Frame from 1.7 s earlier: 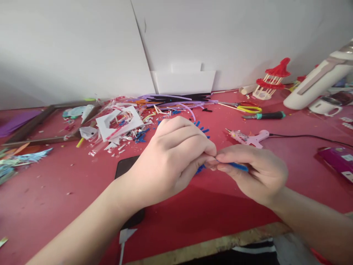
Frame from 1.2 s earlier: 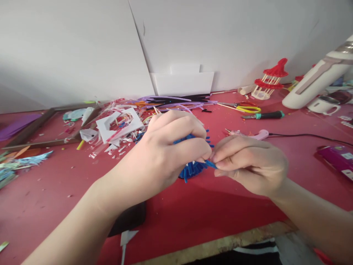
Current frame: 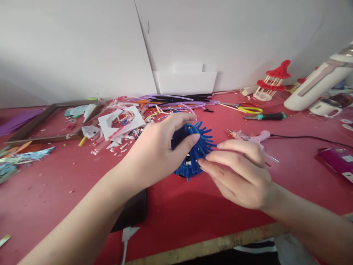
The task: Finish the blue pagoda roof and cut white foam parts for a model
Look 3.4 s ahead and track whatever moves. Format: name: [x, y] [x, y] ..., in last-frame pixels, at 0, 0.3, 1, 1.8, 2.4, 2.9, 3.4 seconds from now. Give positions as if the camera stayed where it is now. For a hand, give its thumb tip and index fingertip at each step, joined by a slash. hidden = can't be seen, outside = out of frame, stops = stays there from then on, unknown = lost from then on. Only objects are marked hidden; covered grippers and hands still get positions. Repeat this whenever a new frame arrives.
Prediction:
right hand: [207, 163]/[203, 167] [207, 168]/[206, 172] [207, 169]/[203, 172] [213, 167]/[211, 168] [215, 163]/[212, 166] stops

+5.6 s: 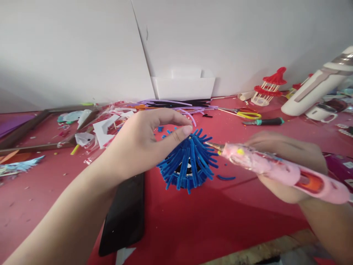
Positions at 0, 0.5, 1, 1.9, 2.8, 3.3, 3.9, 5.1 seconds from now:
pink hot glue gun: [281, 171] [270, 178] [261, 184] [276, 207] [267, 159] stops
short blue pipe cleaner piece: [226, 177] [226, 177] [226, 177] hidden [226, 181] [217, 153] [223, 159] [201, 161]
left hand: [190, 129]/[192, 128] [193, 139]/[197, 137] [193, 138]/[196, 139] [194, 139]/[197, 136] [200, 128]/[195, 129] [221, 162]/[219, 160] [212, 151]/[204, 155] [196, 143]/[198, 137]

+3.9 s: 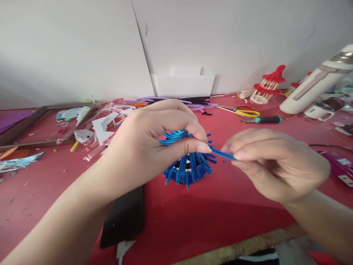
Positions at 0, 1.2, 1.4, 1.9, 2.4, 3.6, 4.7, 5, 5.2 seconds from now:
short blue pipe cleaner piece: [222, 153] [200, 156] stops
left hand: [211, 145]/[203, 149] [195, 138]/[197, 132] [197, 139]/[197, 134] [195, 140]/[199, 135] [196, 140]/[198, 136] stops
right hand: [234, 158]/[235, 163] [214, 172]/[209, 172] [214, 171]/[210, 171] [213, 172]/[212, 177] [213, 170]/[211, 177] [215, 170]/[208, 172] [214, 167]/[210, 171] [212, 172]/[208, 171] [211, 172]/[209, 173]

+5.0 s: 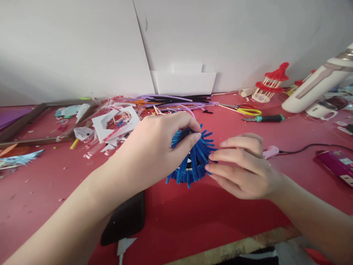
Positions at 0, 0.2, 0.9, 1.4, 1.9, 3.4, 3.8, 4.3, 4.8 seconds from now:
blue-roofed pagoda model: [191, 158] [191, 159] [191, 159] [191, 160] [189, 150] [183, 156] [180, 150] [170, 150] [192, 160]
pink hot glue gun: [269, 152] [269, 152] [269, 152] [269, 152] [269, 152] [260, 135] [259, 136] [261, 133] [277, 99]
left hand: [196, 137]/[197, 136] [196, 136]/[198, 136] [196, 136]/[197, 136] [195, 140]/[203, 138] [141, 126]/[152, 121] [169, 174]/[140, 149] [163, 169]/[124, 142] [157, 168]/[111, 132] [177, 174]/[162, 145]
right hand: [213, 171]/[209, 170] [212, 171]/[210, 171] [213, 170]/[207, 168] [224, 166]/[219, 162] [262, 148]/[249, 135] [279, 141]/[273, 142] [275, 141]/[273, 143] [277, 138]/[272, 139] [243, 128]/[239, 120]

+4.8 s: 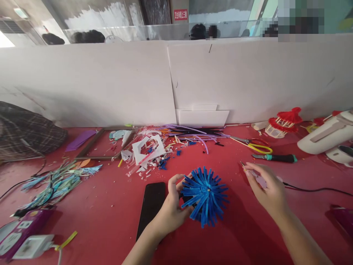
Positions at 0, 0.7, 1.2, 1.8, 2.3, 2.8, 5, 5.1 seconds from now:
tiny blue pipe cleaner scrap: hidden hidden hidden [204, 151] [198, 152] [198, 156] [223, 192] [221, 194]
left hand: [193, 203]/[184, 179] [166, 167]/[164, 161] [184, 163]/[182, 156] [188, 157]/[187, 151] [200, 154]/[197, 150] unknown
right hand: [248, 172]/[246, 165] [240, 179]/[236, 175] [229, 164]/[225, 160] [201, 146]/[204, 150] [197, 149]/[199, 153] [198, 160]/[199, 156] [231, 199]/[228, 198] [230, 199]/[223, 199]

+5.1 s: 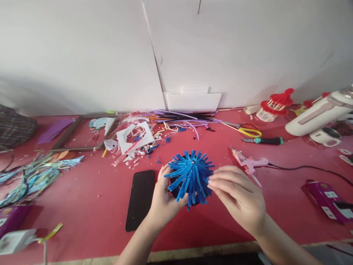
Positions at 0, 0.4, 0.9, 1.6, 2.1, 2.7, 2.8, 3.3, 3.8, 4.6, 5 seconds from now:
blue-roofed pagoda model: hidden [190, 176] [189, 176] [190, 176] [190, 176] [190, 176] [190, 176] [190, 176] [190, 176] [187, 175] [189, 154]
right hand: [216, 185]/[208, 186] [211, 184]/[204, 187] [211, 186]/[209, 182] [218, 175]/[219, 177] [215, 177]/[219, 173] [252, 159]/[252, 156] [251, 159]/[250, 155] [215, 144]/[212, 141] [206, 151]/[196, 139] [198, 179]/[194, 164] [202, 157]/[201, 154]

